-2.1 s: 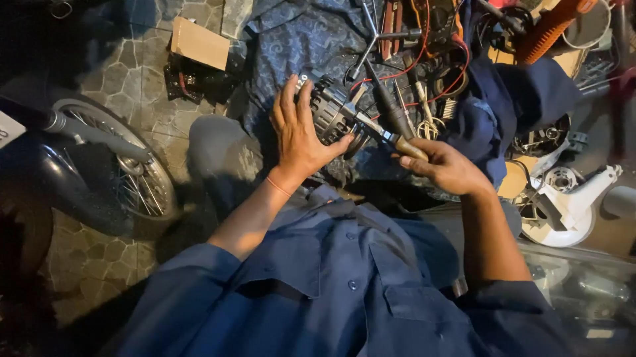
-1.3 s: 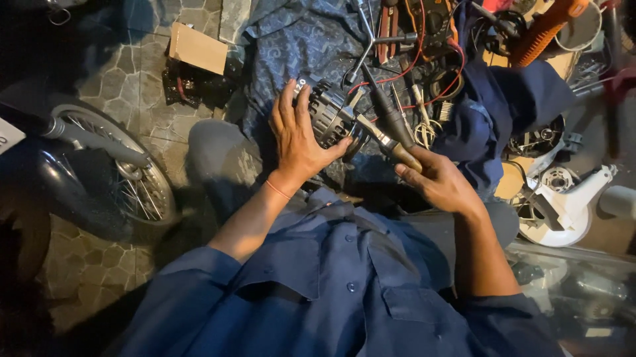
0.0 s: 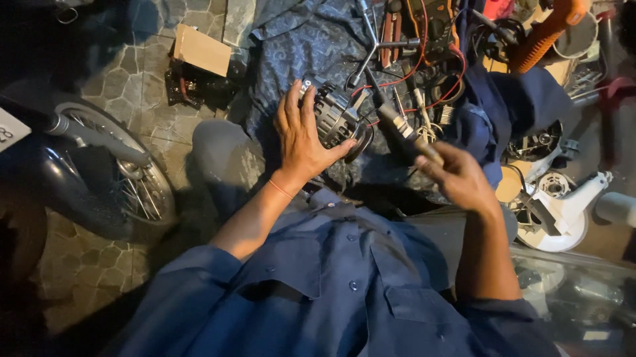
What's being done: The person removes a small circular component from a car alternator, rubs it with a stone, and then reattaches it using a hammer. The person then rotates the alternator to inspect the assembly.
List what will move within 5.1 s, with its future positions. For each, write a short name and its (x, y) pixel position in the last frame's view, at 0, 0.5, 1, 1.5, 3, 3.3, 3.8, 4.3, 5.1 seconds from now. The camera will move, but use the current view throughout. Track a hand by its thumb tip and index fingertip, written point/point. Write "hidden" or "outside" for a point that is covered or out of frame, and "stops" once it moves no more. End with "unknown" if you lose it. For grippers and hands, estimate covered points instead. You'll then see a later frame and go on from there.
pliers with yellowish handles: (407, 132) (423, 107) (427, 114) stops
large black-handled screwdriver: (387, 111) (387, 111) (393, 116) (404, 134) (388, 155) (388, 147) (398, 162) (392, 160) (387, 152)
left hand: (354, 141)/(313, 88) (354, 142)/(311, 86) (323, 144)/(277, 104) (284, 128)/(277, 107) (351, 140)/(327, 85) stops
right hand: (415, 164)/(416, 164) (437, 130)/(429, 112) (400, 122)/(388, 96) (401, 144)/(407, 107) (390, 165)/(377, 135) (386, 164)/(373, 132) (398, 157)/(379, 134) (392, 186)/(379, 137) (390, 165)/(375, 138)

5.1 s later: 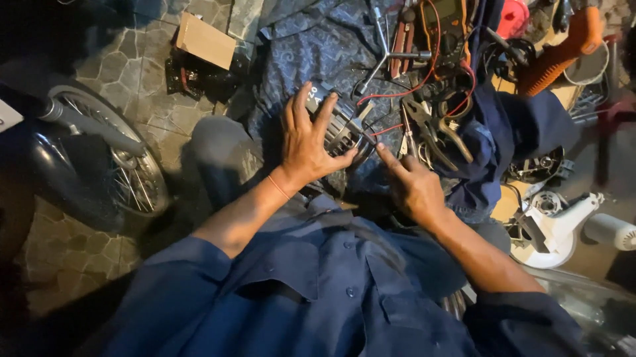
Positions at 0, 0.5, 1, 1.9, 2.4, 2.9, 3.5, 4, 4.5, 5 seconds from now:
metal car alternator with pulley: (338, 126) (336, 127) (336, 125) (337, 128) (336, 129) (336, 127) (335, 131) (330, 132) (330, 132) (323, 130)
large black-handled screwdriver: (393, 166) (403, 176) (390, 165) (395, 162) (406, 182) (418, 155) (411, 149) (389, 177) stops
left hand: (354, 148)/(335, 94) (353, 149)/(335, 97) (353, 147)/(334, 94) (353, 146)/(334, 96) (353, 150)/(334, 98) (352, 146)/(331, 95) (355, 168)/(304, 105) (334, 177)/(281, 116) (332, 182)/(280, 113) (327, 167)/(285, 110)
right hand: (392, 177)/(380, 149) (393, 168)/(379, 145) (389, 170)/(380, 147) (387, 168)/(388, 167) (395, 161)/(379, 142) (406, 140)/(417, 112) (406, 144)/(399, 118) (337, 180)/(367, 121) (337, 173)/(366, 127) (329, 171)/(354, 128)

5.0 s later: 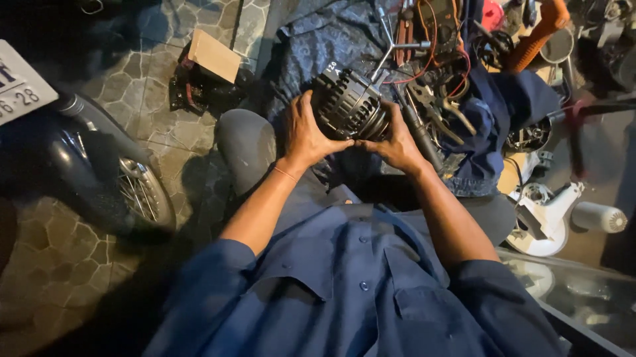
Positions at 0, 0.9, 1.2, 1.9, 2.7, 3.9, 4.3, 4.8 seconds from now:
metal car alternator with pulley: (348, 105) (354, 105) (346, 94) (355, 85) (351, 89) stops
large black-handled screwdriver: (417, 130) (417, 130) (417, 130) (417, 130) (417, 130) outside outside outside
left hand: (350, 144)/(312, 90) (350, 138)/(343, 126) (328, 160)/(331, 131) (335, 80)/(340, 83) (316, 98)/(314, 93) (369, 11)/(365, 32) (341, 28)/(340, 33) (340, 35)/(341, 40)
right hand: (356, 142)/(377, 101) (367, 131)/(351, 62) (334, 117)/(334, 48) (328, 82)/(368, 34) (444, 154)/(444, 134) outside outside outside

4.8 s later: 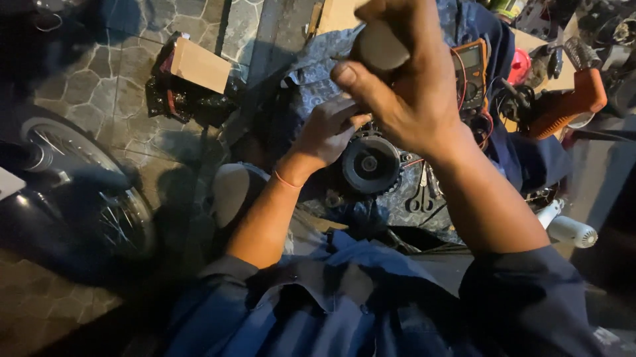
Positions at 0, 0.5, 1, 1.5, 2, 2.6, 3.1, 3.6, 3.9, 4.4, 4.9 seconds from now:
large black-handled screwdriver: (378, 64) (347, 105) (387, 67) (387, 69) (406, 67) (398, 64) (386, 70) (397, 76) (407, 69) (400, 62) (394, 78)
left hand: (366, 116)/(366, 119) (390, 169)/(364, 118) (390, 166)/(361, 117) (388, 161)/(376, 123) (362, 122)/(369, 112) (353, 129)/(357, 126) (351, 135)/(356, 135) (358, 127)/(360, 126) (354, 130)/(353, 131) (348, 134)/(345, 142) (351, 131)/(354, 128)
right hand: (338, 72)/(368, 15) (325, 141)/(326, 103) (340, 71)/(362, 49) (349, 88)/(365, 47) (355, 73)/(376, 49) (352, 56)/(382, 38) (354, 98)/(354, 53) (356, 87)/(360, 81) (370, 56)/(374, 63) (365, 79)/(352, 38) (347, 80)/(353, 80)

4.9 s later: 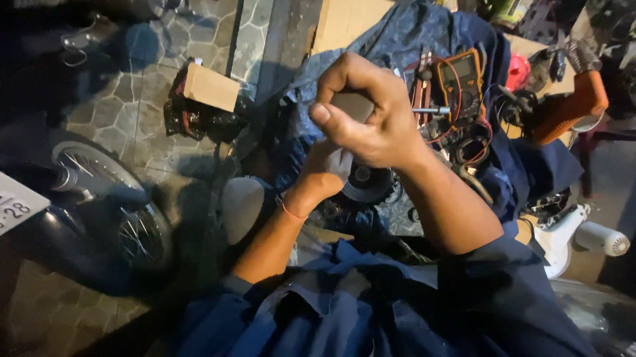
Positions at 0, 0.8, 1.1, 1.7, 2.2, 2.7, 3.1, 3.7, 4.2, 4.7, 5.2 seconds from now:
metal car alternator with pulley: (365, 178) (365, 174) (367, 176) (363, 183) (378, 190) hidden hidden hidden (351, 179) (352, 176) (354, 173)
large black-handled screwdriver: (351, 107) (363, 102) (366, 98) (362, 91) (418, 140) (383, 204) (379, 206) (368, 218) (395, 261) (385, 292) (400, 250)
left hand: (345, 146)/(348, 143) (355, 144)/(353, 154) (355, 142)/(358, 140) (352, 146)/(361, 135) (371, 176)/(368, 163) (371, 222)/(367, 218) (366, 215)/(368, 216) (369, 220)/(369, 212) (376, 205)/(333, 165) (371, 204)/(326, 155) (374, 207)/(339, 166)
right hand: (314, 108)/(324, 106) (341, 132)/(337, 115) (333, 102)/(338, 100) (326, 76)/(350, 69) (392, 152)/(428, 123) (367, 264)/(378, 229) (364, 267)/(380, 240) (370, 302)/(361, 262) (374, 256)/(381, 241) (367, 322)/(361, 286) (375, 243)/(386, 226)

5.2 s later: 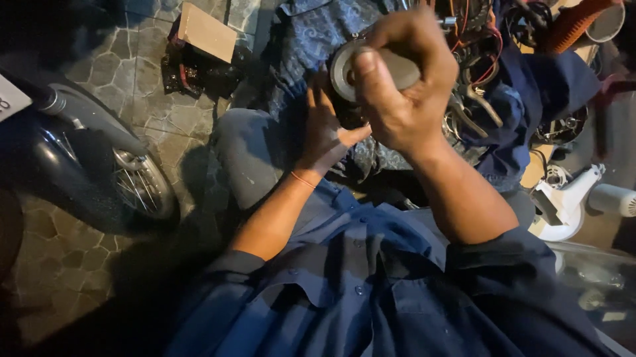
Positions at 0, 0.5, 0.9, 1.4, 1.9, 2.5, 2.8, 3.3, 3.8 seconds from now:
metal car alternator with pulley: (351, 81) (346, 89) (365, 70) (359, 74) (359, 73) (358, 72) (358, 73) (358, 74) (374, 88)
large black-handled screwdriver: (393, 73) (374, 88) (354, 104) (374, 114) (348, 120) (375, 107) (383, 110) (387, 110) (440, 45)
left hand: (372, 123)/(334, 72) (378, 122)/(335, 62) (369, 120)/(346, 83) (360, 123)/(357, 91) (351, 125)/(366, 108) (353, 122)/(362, 103) (358, 129)/(362, 97) (355, 130)/(366, 115) (415, 69)/(397, 67)
right hand: (364, 55)/(377, 52) (352, 113)/(341, 96) (329, 125)/(327, 122) (349, 103)/(345, 95) (349, 148)/(328, 100) (356, 109)/(350, 93) (366, 101)/(369, 86) (368, 114)/(377, 81) outside/(451, 7)

